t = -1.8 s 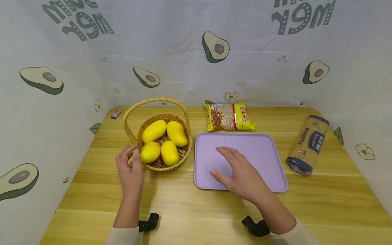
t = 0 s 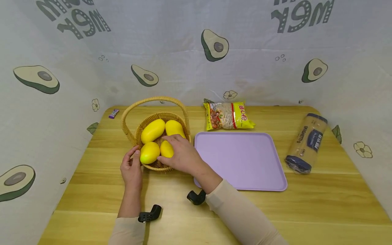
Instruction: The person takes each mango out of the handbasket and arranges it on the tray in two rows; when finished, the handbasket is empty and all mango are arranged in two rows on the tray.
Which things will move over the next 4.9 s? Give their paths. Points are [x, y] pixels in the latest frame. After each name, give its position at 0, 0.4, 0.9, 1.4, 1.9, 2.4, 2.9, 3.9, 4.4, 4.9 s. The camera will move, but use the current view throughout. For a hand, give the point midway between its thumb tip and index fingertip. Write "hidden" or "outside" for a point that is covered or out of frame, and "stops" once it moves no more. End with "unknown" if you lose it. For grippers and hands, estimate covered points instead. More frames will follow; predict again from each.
yellow mango: [167, 150] [168, 150] [167, 151] [169, 147] [182, 155] [210, 150] [211, 126] [202, 134] stops
right hand: [166, 148] [169, 150] [170, 150] [171, 146] [186, 153] [216, 145] [222, 122] [212, 132] stops

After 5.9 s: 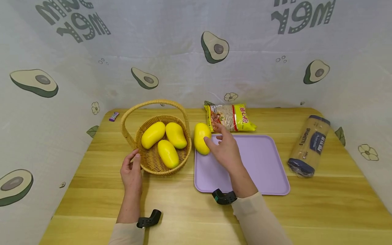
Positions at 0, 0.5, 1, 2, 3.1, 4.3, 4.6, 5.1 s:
yellow mango: [168, 154] [168, 154] [168, 154] [164, 152] [163, 149] [196, 168] [216, 159] [236, 135]
right hand: [217, 132] [200, 154] [169, 156] [164, 152] [166, 149] [199, 166] [220, 154] [246, 127]

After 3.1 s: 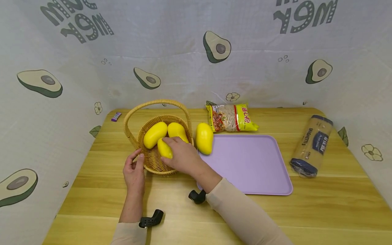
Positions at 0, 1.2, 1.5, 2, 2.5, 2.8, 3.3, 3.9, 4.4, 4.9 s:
yellow mango: [165, 148] [198, 167] [218, 159] [238, 134] [248, 132] [249, 135] [247, 141] [248, 142] stops
right hand: [168, 149] [201, 166] [222, 154] [248, 127] [258, 121] [256, 127] [255, 133] [257, 134] [260, 133] [255, 129]

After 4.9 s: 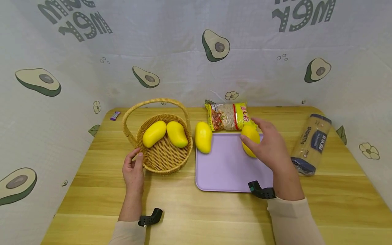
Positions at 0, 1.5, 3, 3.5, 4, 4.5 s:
right hand: [253, 127] [156, 137] [151, 129] [152, 129] [154, 132] [153, 133]

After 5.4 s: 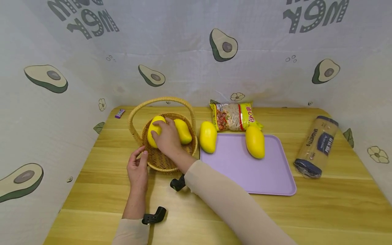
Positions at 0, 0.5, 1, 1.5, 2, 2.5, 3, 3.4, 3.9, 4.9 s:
yellow mango: [156, 131] [157, 134] [172, 157] [205, 150] [211, 156] [210, 167] [210, 170] stops
right hand: [158, 128] [162, 130] [177, 153] [214, 143] [220, 148] [216, 158] [215, 162] [214, 162] [215, 163] [222, 156]

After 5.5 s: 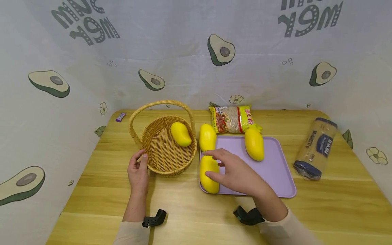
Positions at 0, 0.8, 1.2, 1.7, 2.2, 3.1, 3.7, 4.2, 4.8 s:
yellow mango: [181, 134] [181, 134] [181, 134] [175, 131] [171, 133] [159, 140] [161, 138] [161, 133] [162, 138]
right hand: [211, 165] [169, 143] [172, 131] [171, 129] [171, 128] [165, 134] [165, 137] [166, 131] [164, 137]

